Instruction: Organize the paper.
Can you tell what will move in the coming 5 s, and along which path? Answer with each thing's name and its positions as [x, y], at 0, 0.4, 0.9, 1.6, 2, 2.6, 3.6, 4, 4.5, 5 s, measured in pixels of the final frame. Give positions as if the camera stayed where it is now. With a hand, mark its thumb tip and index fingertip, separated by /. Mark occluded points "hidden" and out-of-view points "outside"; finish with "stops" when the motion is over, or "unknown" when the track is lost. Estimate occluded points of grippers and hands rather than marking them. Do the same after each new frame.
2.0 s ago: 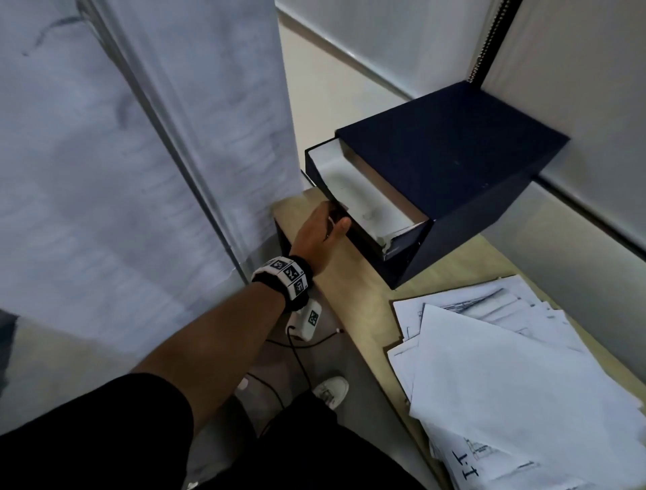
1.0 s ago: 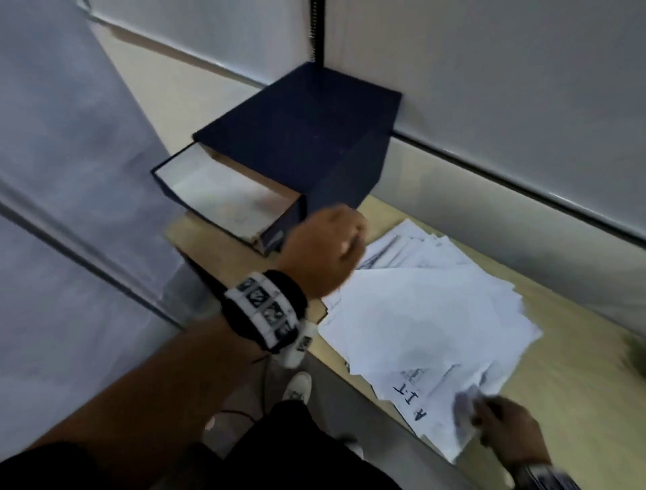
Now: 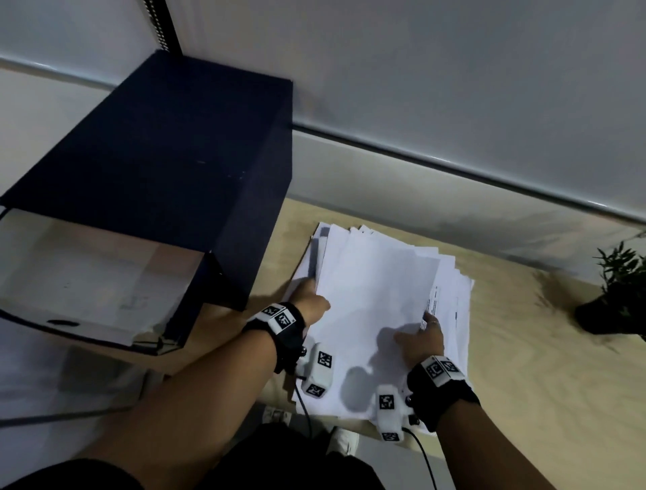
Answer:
stack of white printed papers: [376, 318] [379, 316] [377, 317] [342, 299] [336, 301] [332, 298] [376, 284] [348, 307] [331, 271] [320, 268]
left hand: [327, 306]/[327, 290] [334, 298]/[304, 281] [331, 301]/[319, 284] [279, 285]/[273, 272] [272, 287]/[262, 274] [269, 286]/[255, 273] [300, 292]/[296, 287] [294, 289]/[276, 267] [275, 247]/[266, 226] [267, 245]/[254, 220]
right hand: [399, 337]/[419, 318] [406, 328]/[408, 312] [399, 326]/[407, 311] [384, 332]/[441, 304] [370, 321]/[428, 302] [365, 318]/[391, 306] [421, 266]/[434, 264] [379, 299]/[387, 296] [359, 323]/[412, 301] [373, 322]/[403, 314]

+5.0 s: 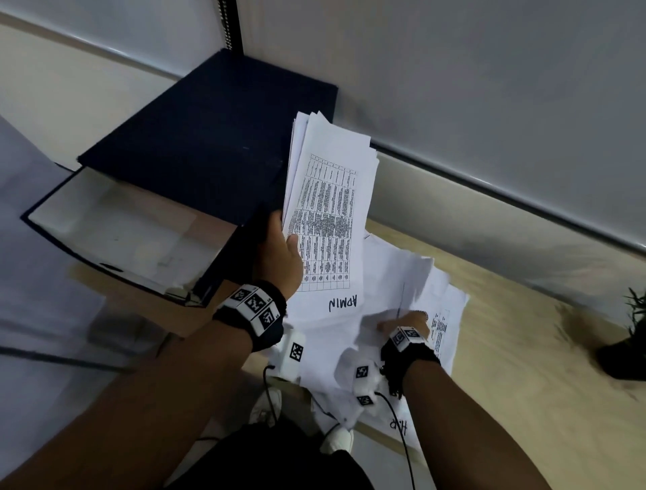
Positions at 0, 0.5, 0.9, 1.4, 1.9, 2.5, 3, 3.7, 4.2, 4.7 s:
stack of white printed papers: [338, 263] [366, 305] [364, 315] [345, 260] [331, 244] [368, 287] [382, 292] [392, 245] [381, 272] [370, 190]
left hand: [292, 232]/[284, 208] [313, 283]/[299, 267] [325, 277]/[318, 289] [304, 230]/[297, 207] [293, 215]/[284, 191] [306, 261]/[293, 235] [316, 267]/[304, 283] [333, 252]/[335, 224] [342, 270]/[332, 254] [323, 204]/[315, 188]
right hand: [382, 325]/[413, 322] [509, 255]/[535, 270] [410, 305]/[421, 288] [365, 314]/[424, 328] [360, 315]/[425, 309] [468, 289]/[483, 294] [434, 275]/[454, 266] [429, 249]/[441, 241] [396, 268]/[411, 266] [354, 322]/[415, 308]

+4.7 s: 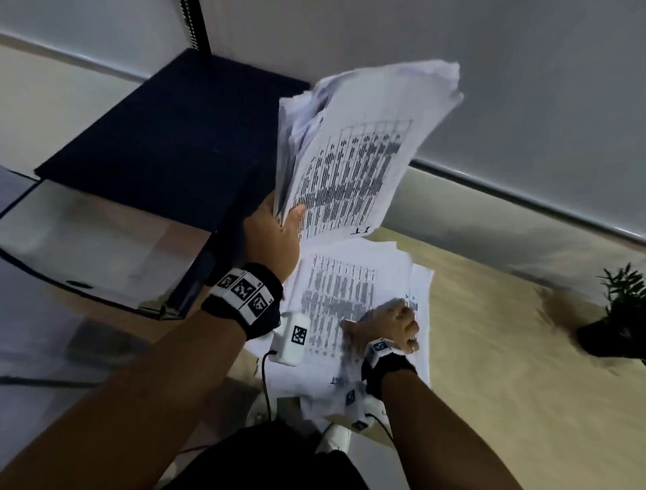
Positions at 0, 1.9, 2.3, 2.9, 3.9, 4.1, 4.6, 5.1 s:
stack of white printed papers: [348, 187] [356, 308] [338, 307] [345, 282] [369, 266] [372, 258] [356, 182] [346, 175]
left hand: [299, 204]/[291, 189] [301, 287]/[289, 293] [308, 291]/[276, 293] [301, 275]/[298, 259] [334, 266]/[323, 246] [335, 259]/[323, 260] [314, 194]/[303, 193] [306, 183]/[295, 179]

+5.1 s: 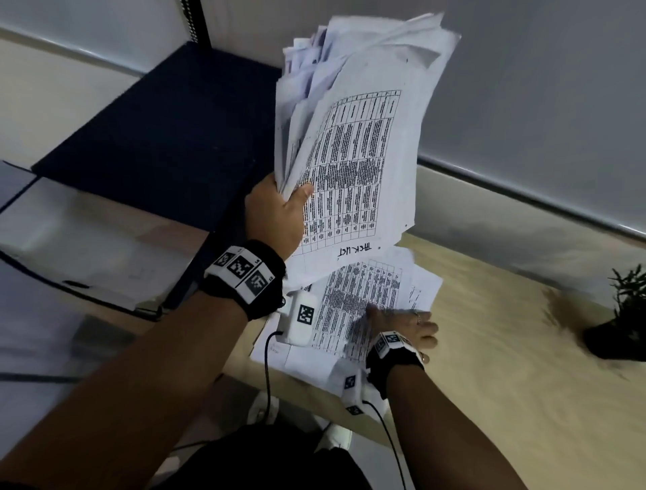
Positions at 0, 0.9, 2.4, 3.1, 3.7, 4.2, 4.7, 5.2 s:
stack of white printed papers: [348, 172] [363, 264] [346, 298] [352, 289] [383, 244] [385, 253] [380, 254] [384, 250]
left hand: [306, 181]/[295, 177] [305, 253]/[295, 247] [298, 291]/[283, 276] [317, 271]/[300, 273] [330, 244]/[330, 224] [346, 240]/[313, 215] [321, 180]/[324, 176] [334, 162]/[337, 164]
right hand: [373, 307]/[424, 318] [482, 274]/[498, 277] [496, 247]/[502, 255] [391, 295]/[401, 290] [423, 249]/[425, 265] [417, 258]/[434, 241] [468, 221]/[471, 217] [464, 206]/[474, 201]

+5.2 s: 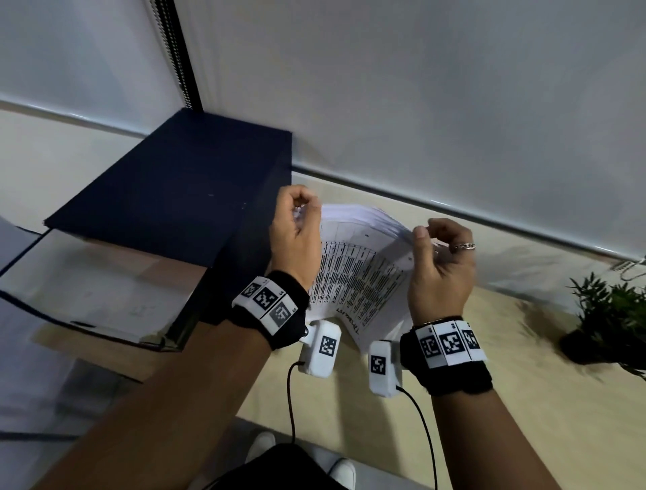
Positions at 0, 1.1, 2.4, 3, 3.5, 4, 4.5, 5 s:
stack of white printed papers: [361, 271] [362, 272] [368, 274] [373, 271] [373, 266] [373, 276] stops
left hand: [313, 201]/[316, 202] [305, 204]/[318, 198] [323, 212]/[322, 209] [325, 205]/[323, 196] [314, 201]/[321, 190] [345, 241]/[320, 205] [315, 209]/[322, 202] [338, 214]/[332, 213]
right hand: [423, 229]/[430, 225] [436, 236]/[437, 231] [432, 231]/[441, 228] [440, 241]/[462, 229] [454, 234]/[466, 224] [423, 255]/[450, 239] [458, 240]/[468, 230] [426, 252]/[445, 237]

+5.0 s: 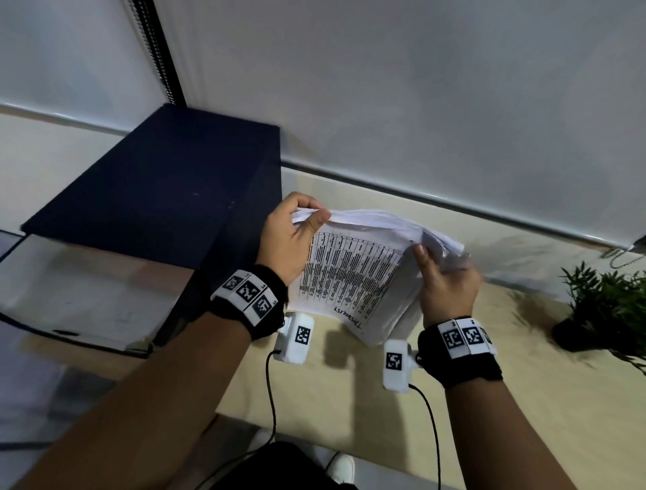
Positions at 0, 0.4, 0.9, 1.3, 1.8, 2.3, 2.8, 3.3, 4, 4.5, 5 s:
stack of white printed papers: [365, 273] [370, 272] [367, 252] [375, 223] [384, 279] [376, 277] stops
left hand: [328, 211]/[322, 210] [329, 215]/[317, 216] [329, 211]/[326, 201] [296, 237]/[301, 231] [338, 236]/[304, 201] [325, 235]/[316, 221] [316, 203]/[325, 205] [300, 195]/[307, 184] [278, 205]/[304, 200] [287, 198]/[314, 196] [281, 192]/[327, 192]
right hand: [418, 247]/[437, 231] [424, 250]/[427, 246] [414, 239]/[481, 216] [436, 256]/[426, 263] [438, 268]/[437, 274] [415, 275]/[432, 260] [420, 279]/[435, 263] [417, 280]/[431, 262] [416, 283]/[429, 266] [411, 285]/[427, 267] [412, 287]/[430, 265]

